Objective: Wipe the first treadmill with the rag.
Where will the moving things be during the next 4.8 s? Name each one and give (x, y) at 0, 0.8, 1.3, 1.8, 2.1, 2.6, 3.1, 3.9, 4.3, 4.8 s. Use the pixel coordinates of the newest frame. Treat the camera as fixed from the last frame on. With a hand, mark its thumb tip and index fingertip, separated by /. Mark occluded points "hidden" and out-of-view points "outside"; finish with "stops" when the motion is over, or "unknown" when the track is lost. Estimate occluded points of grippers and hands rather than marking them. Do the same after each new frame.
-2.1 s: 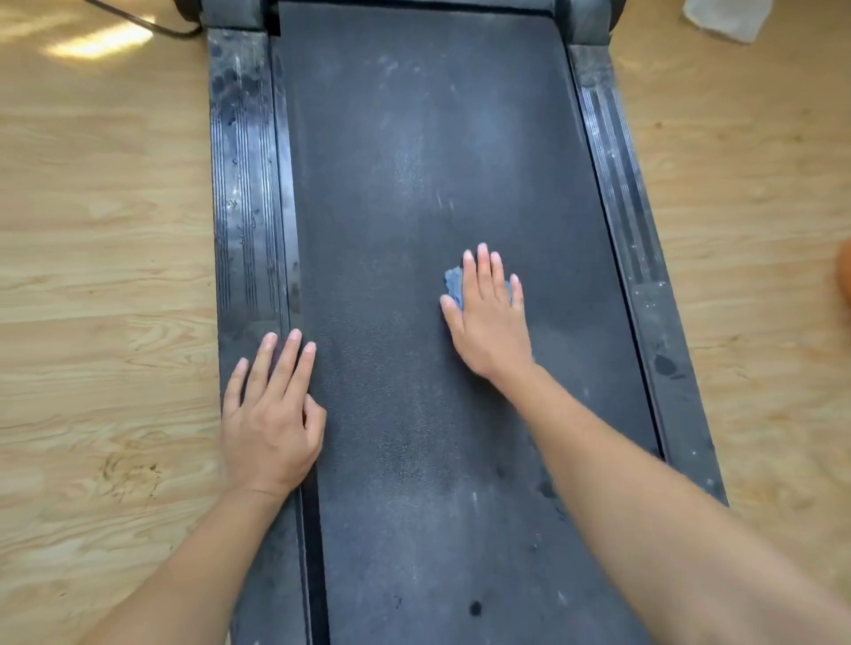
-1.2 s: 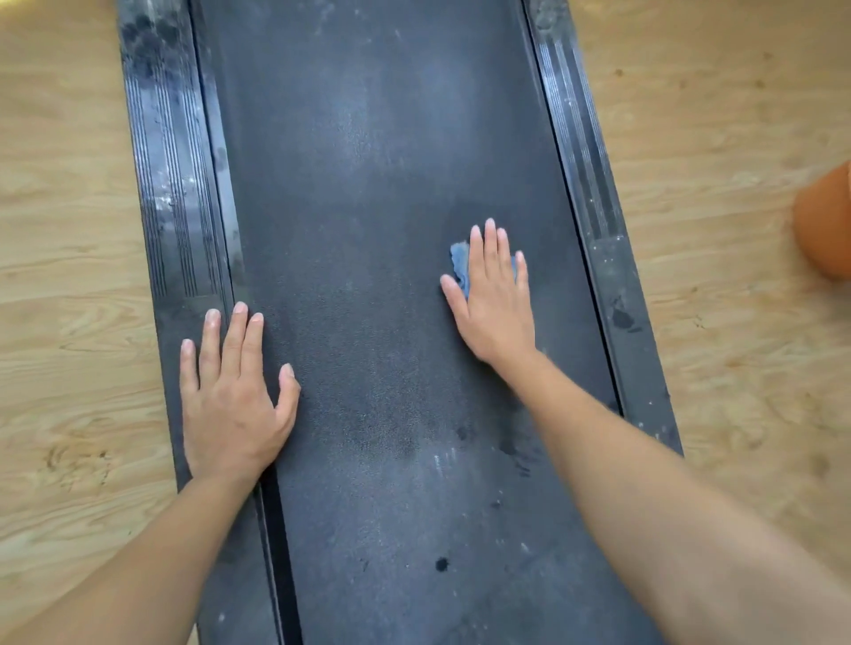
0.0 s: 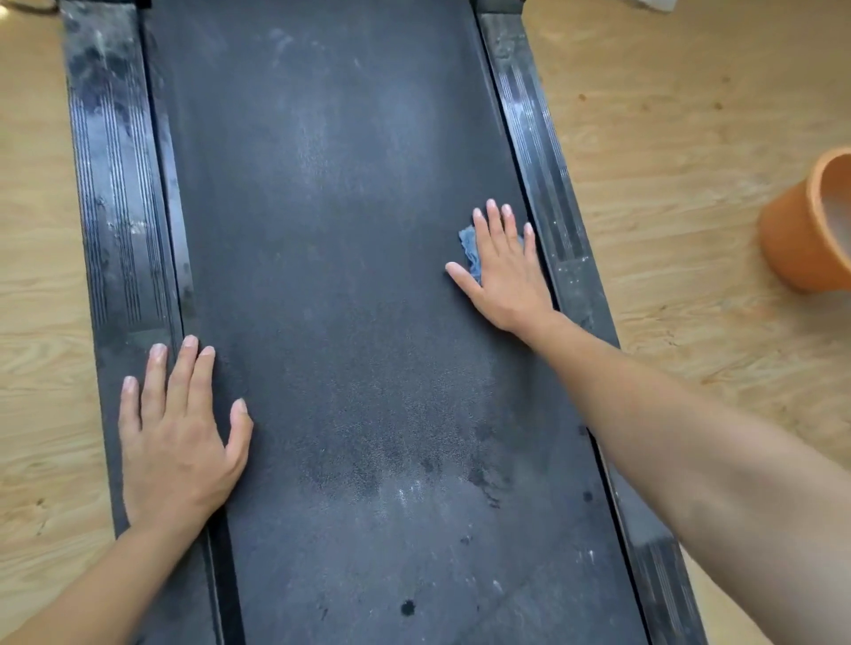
blue and white striped rag: (489, 253) (529, 363) (514, 295) (452, 234) (482, 225) (497, 220) (493, 233) (294, 279) (506, 258) (268, 362)
left hand: (233, 401)/(195, 350) (234, 402)/(195, 351) (232, 402)/(193, 354) (229, 403)/(191, 353) (231, 402)/(194, 352) (230, 398)/(195, 348) (229, 402)/(192, 351) (229, 403)/(196, 352) (232, 403)/(200, 351) (158, 451)/(114, 410)
right hand: (451, 262)/(483, 214) (499, 410)/(523, 341) (504, 332)/(503, 273) (481, 212)/(484, 212) (530, 229)/(545, 205) (446, 216)/(492, 188) (458, 245)/(488, 194) (261, 334)/(278, 260) (444, 262)/(500, 237) (244, 420)/(252, 346)

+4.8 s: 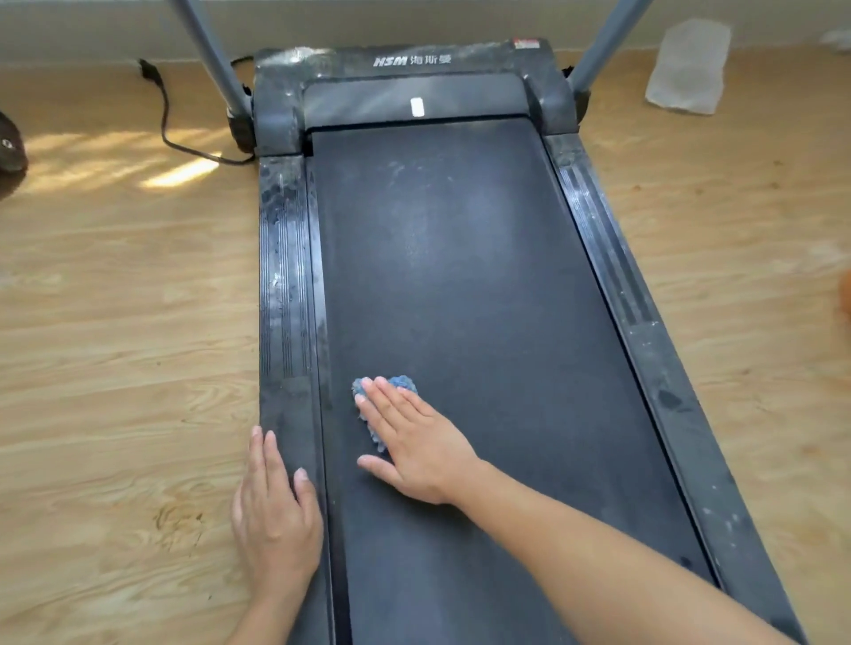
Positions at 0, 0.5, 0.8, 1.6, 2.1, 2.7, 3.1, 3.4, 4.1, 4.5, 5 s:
blue and white striped rag: (383, 406) (530, 367) (362, 458) (375, 488) (642, 462) (441, 520) (648, 481) (545, 482) (426, 513) (429, 539) (423, 605)
left hand: (299, 474)/(269, 438) (318, 481)/(318, 434) (303, 480)/(297, 432) (303, 477)/(301, 432) (324, 494)/(340, 441) (332, 488)/(341, 443) (340, 491)/(340, 441) (335, 486)/(339, 439) (337, 485)/(342, 443) (342, 526)/(345, 480) outside
right hand: (366, 452)/(372, 392) (480, 384)/(524, 347) (349, 509)/(350, 441) (344, 541)/(360, 472) (601, 471)/(645, 435) (421, 568)/(433, 495) (587, 474)/(649, 459) (482, 485)/(545, 453) (386, 555)/(415, 481) (455, 554)/(441, 543) (417, 618)/(437, 600)

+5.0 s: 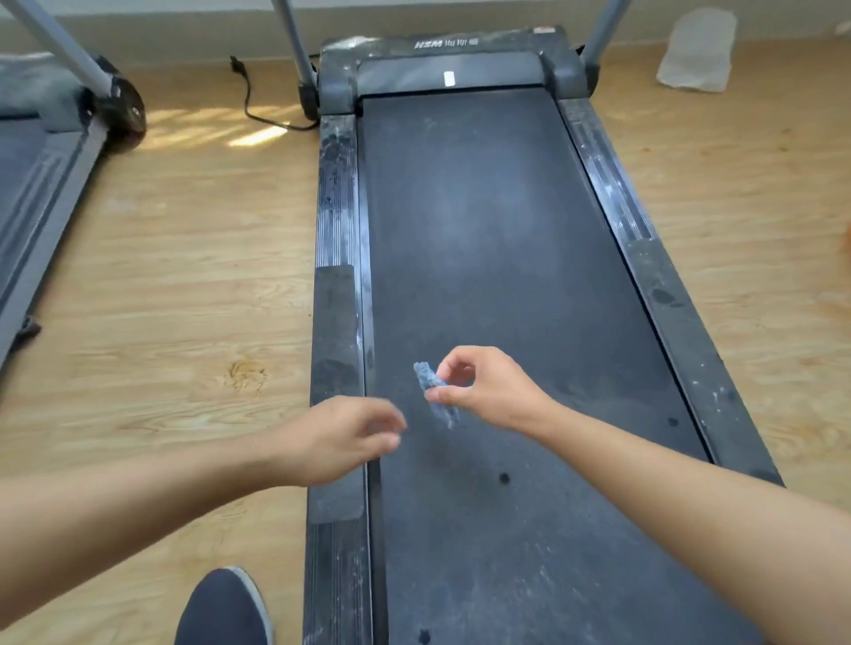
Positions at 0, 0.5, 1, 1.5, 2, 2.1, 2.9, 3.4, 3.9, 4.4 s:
blue and white striped rag: (435, 392) (443, 378) (471, 396) (470, 392) (449, 382) (447, 377) (457, 413) (405, 433) (400, 388) (419, 492)
left hand: (398, 433)/(405, 430) (455, 387)/(429, 392) (453, 413)/(444, 406) (428, 351)/(417, 366) (416, 318)/(423, 331) (410, 314)/(415, 327) (455, 406)/(454, 415) (343, 431)/(332, 399) (351, 493)/(336, 450) (346, 493)/(334, 450)
right hand: (429, 392)/(446, 383) (445, 392)/(439, 391) (467, 358)/(455, 371) (492, 379)/(474, 378) (462, 396)/(450, 372) (464, 391)/(453, 376) (451, 427)/(464, 381) (404, 482)/(408, 459) (362, 436)/(390, 374) (393, 567)/(407, 490)

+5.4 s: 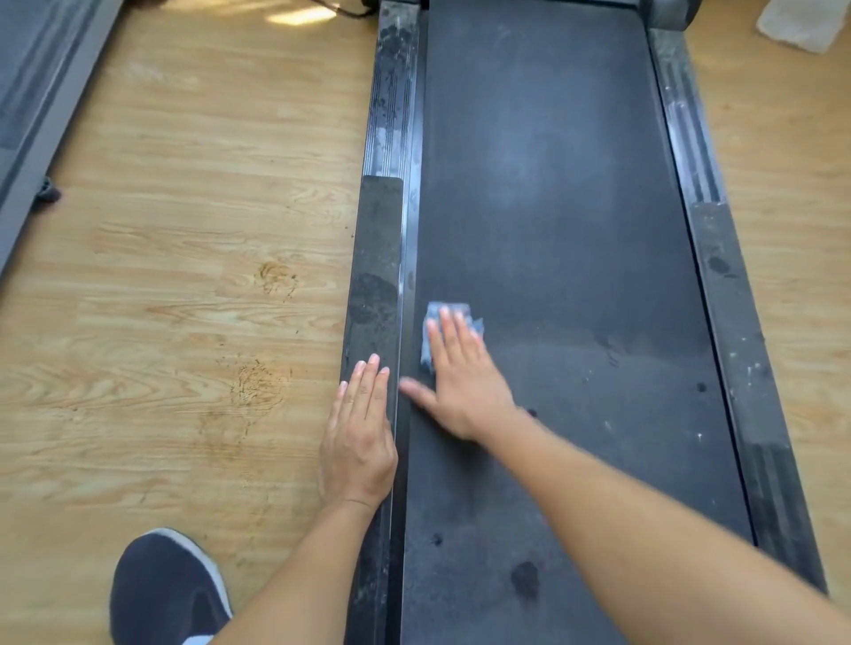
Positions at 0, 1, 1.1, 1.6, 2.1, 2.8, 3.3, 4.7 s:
blue and white striped rag: (451, 335) (497, 500) (504, 455) (523, 458) (541, 321) (570, 357) (598, 306) (652, 457)
left hand: (370, 413)/(378, 366) (389, 406)/(369, 361) (388, 401)/(357, 359) (408, 411)/(407, 365) (419, 419)/(426, 375) (432, 419)/(427, 373) (443, 419)/(428, 373) (448, 420)/(429, 375)
right hand: (406, 378)/(439, 321) (432, 565)/(483, 495) (443, 511)/(488, 448) (457, 514)/(506, 448) (482, 358)/(532, 311) (511, 395)/(561, 343) (543, 343)/(583, 294) (623, 457)/(649, 402)

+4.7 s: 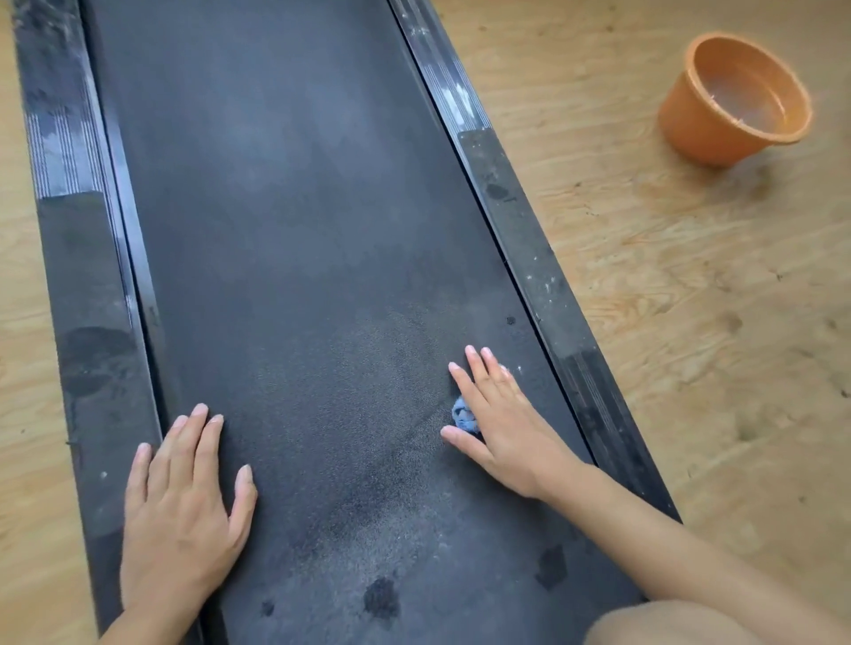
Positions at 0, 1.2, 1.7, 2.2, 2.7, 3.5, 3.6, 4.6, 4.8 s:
blue and white striped rag: (472, 414) (530, 412) (510, 390) (464, 275) (535, 436) (483, 472) (447, 421) (232, 555) (254, 614)
left hand: (240, 468)/(206, 423) (245, 469)/(211, 421) (245, 466)/(212, 421) (244, 467)/(211, 422) (244, 467)/(209, 424) (242, 467)/(208, 422) (243, 470)/(209, 423) (154, 599)/(154, 536) (153, 601)/(152, 541)
right hand: (444, 425)/(458, 357) (534, 411)/(539, 382) (506, 409)/(520, 358) (431, 329)/(468, 263) (504, 521)/(527, 429) (458, 571)/(472, 461) (414, 513)/(437, 407) outside/(237, 533) outside/(256, 590)

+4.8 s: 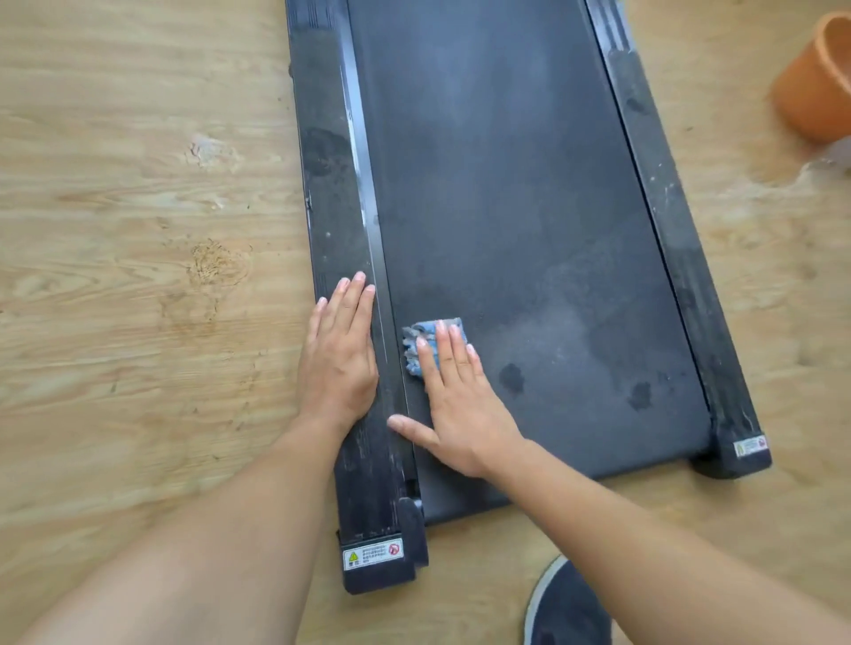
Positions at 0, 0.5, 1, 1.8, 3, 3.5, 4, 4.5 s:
blue and white striped rag: (433, 347) (442, 450) (426, 350) (473, 411) (561, 435) (573, 316) (593, 286) (651, 417)
left hand: (352, 330)/(362, 283) (356, 331)/(363, 284) (362, 320)/(366, 285) (389, 320)/(368, 284) (413, 322)/(399, 284) (414, 324)/(398, 286) (412, 337)/(426, 300) (412, 337)/(421, 303)
right hand: (394, 413)/(429, 339) (405, 479)/(431, 410) (411, 366)/(424, 315) (453, 425)/(468, 371) (535, 442)/(554, 394) (551, 327)/(571, 284) (564, 285)/(590, 250) (624, 438)/(648, 386)

